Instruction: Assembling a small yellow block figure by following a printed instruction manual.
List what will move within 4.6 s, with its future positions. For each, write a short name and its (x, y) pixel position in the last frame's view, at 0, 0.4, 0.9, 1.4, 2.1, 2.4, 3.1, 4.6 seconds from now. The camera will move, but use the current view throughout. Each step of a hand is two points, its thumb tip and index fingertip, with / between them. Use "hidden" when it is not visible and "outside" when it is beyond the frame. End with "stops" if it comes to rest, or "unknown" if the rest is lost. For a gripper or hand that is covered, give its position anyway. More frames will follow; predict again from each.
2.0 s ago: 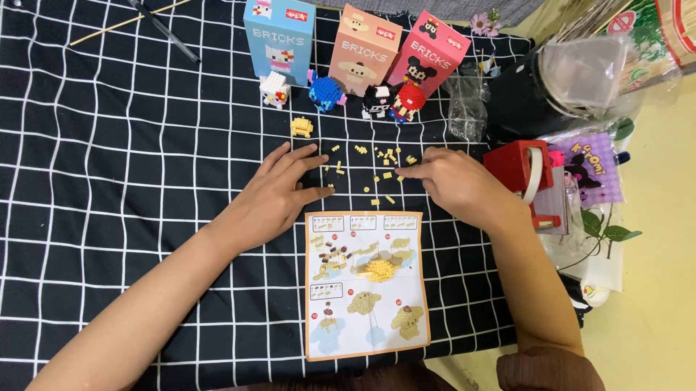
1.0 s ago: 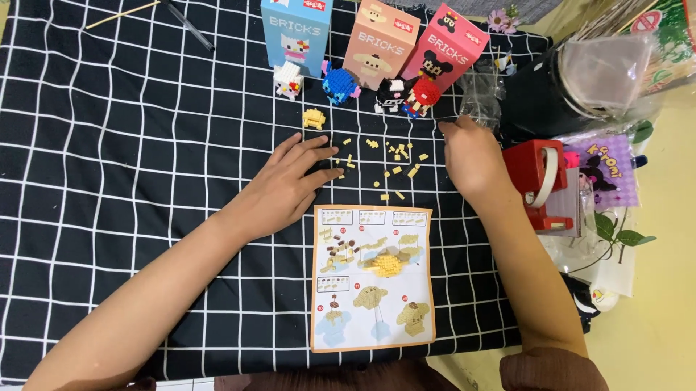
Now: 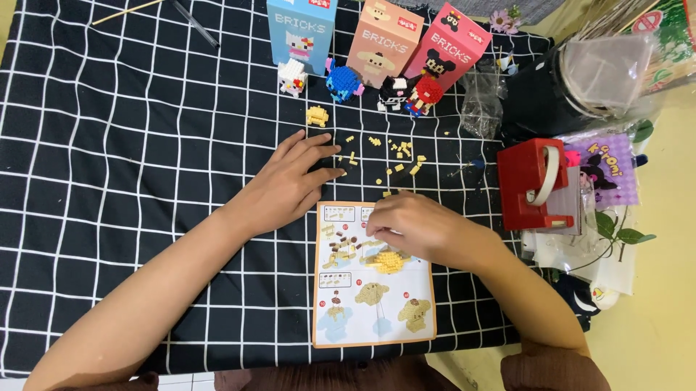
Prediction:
tiny yellow brick: hidden hidden hidden hidden hidden (385, 145) (370, 206) (357, 218)
left hand: (318, 182)/(338, 178) (318, 184)/(340, 179) (320, 184)/(341, 181) (322, 183)/(339, 178) (321, 181)/(338, 174) (320, 179)/(339, 170) (320, 181)/(338, 172) (341, 190)/(342, 181)
right hand: (379, 235)/(375, 241) (418, 175)/(420, 179) (418, 144)/(419, 145) (403, 141)/(400, 142) (394, 146)/(391, 151) (388, 152)/(388, 144) (376, 213)/(368, 202) (374, 180)/(369, 179)

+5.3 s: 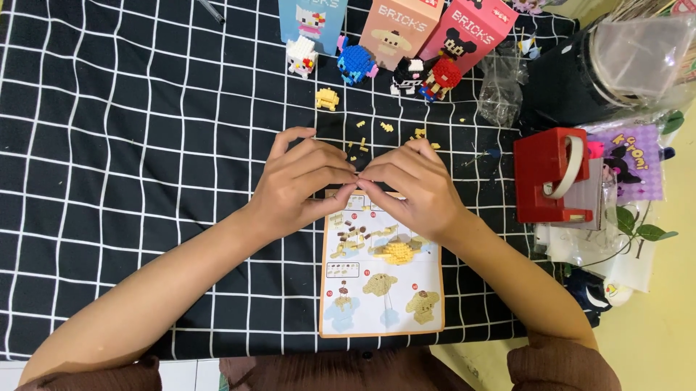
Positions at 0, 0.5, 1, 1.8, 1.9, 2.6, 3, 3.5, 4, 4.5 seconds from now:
left hand: (358, 183)/(356, 183) (353, 182)/(348, 187) (343, 166)/(336, 173) (340, 158)/(331, 175) (342, 161)/(330, 178) (348, 174)/(336, 182) stops
right hand: (360, 179)/(362, 181) (356, 185)/(356, 187) (424, 131)/(414, 129) (455, 144)/(456, 146) (458, 159)/(459, 161) (406, 200)/(404, 208) (427, 145)/(427, 144) (412, 154)/(406, 153) (461, 122)/(460, 123) (427, 138)/(433, 137)

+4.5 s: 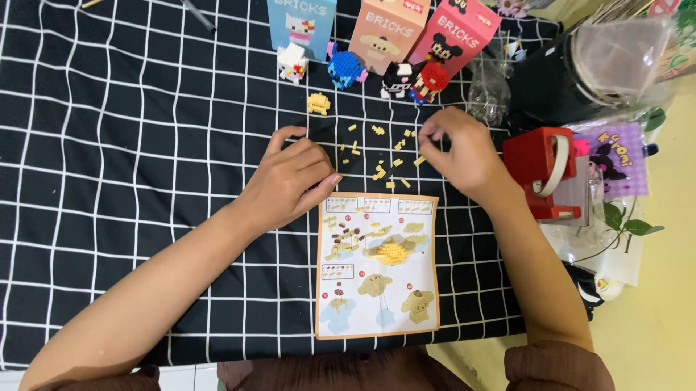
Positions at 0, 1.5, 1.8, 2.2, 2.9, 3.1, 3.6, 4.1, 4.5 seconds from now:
left hand: (341, 174)/(330, 183) (322, 170)/(340, 169) (322, 171)/(340, 171) (326, 175)/(341, 177) (349, 204)/(343, 195) (348, 202)/(342, 195) (348, 200)/(340, 195) (347, 191)/(336, 190) (340, 174)/(334, 172)
right hand: (417, 140)/(424, 139) (424, 158)/(419, 182) (425, 157)/(420, 178) (421, 161)/(415, 174) (402, 173)/(404, 177) (403, 173)/(403, 178) (405, 170)/(404, 175) (405, 171)/(406, 176) (407, 176)/(409, 175)

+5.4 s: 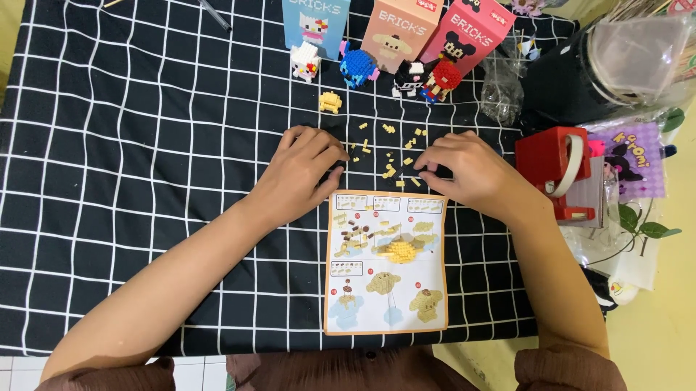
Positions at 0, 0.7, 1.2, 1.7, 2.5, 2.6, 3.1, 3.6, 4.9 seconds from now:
right hand: (423, 176)/(424, 173) (437, 163)/(437, 161) (439, 158)/(438, 156) (432, 166)/(431, 164) (429, 165)/(426, 164) (425, 171)/(424, 171) (420, 183)/(424, 182) (428, 133)/(414, 133) (377, 225)/(379, 226)

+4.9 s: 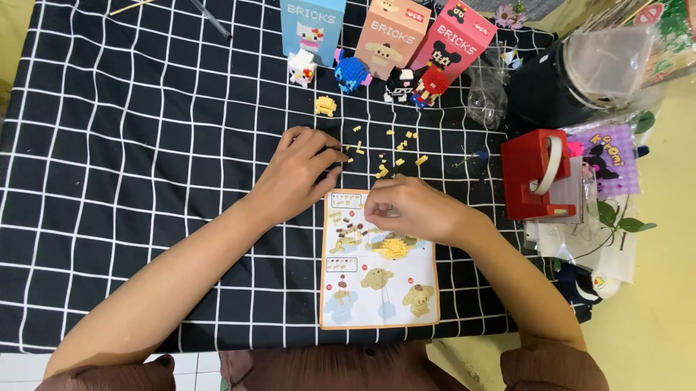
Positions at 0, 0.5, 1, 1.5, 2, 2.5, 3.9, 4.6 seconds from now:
left hand: (340, 168)/(343, 162) (341, 169)/(344, 164) (353, 180)/(348, 182) (354, 179)/(346, 178) (347, 172)/(344, 172) (325, 159)/(337, 163) (332, 271)/(336, 208) (333, 277)/(339, 215)
right hand: (371, 221)/(373, 222) (390, 166)/(383, 165) (401, 142)/(394, 136) (434, 146)/(427, 143) (411, 168)/(405, 165) (388, 174)/(385, 173) (402, 250)/(390, 225) (408, 226)/(399, 211)

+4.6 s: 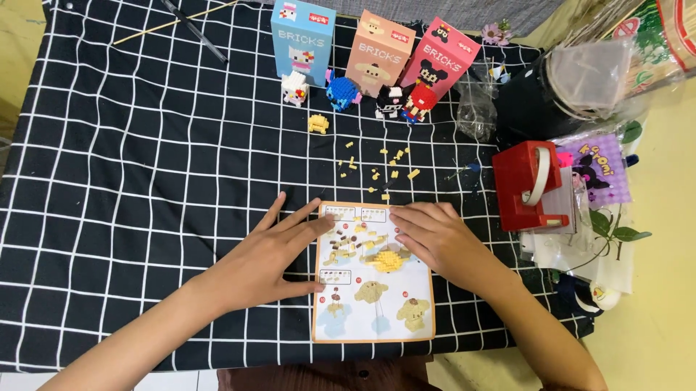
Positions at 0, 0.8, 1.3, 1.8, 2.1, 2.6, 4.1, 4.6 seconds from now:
printed instruction sheet: (373, 272) (376, 228) stops
partly built yellow block figure: (387, 260) (387, 260) (385, 216) (385, 218) (382, 220) (380, 221) (369, 228) (368, 228)
left hand: (325, 291)/(331, 229) (329, 250)/(330, 189) (332, 251)/(336, 196) (331, 294)/(337, 195) (327, 289)/(338, 193) (326, 290)/(339, 194) stops
right hand: (401, 239)/(391, 224) (397, 198)/(387, 181) (390, 239)/(381, 209) (389, 233)/(379, 211) (386, 240)/(376, 212) (383, 241)/(376, 214) (376, 246)/(368, 219) (377, 248)/(369, 219)

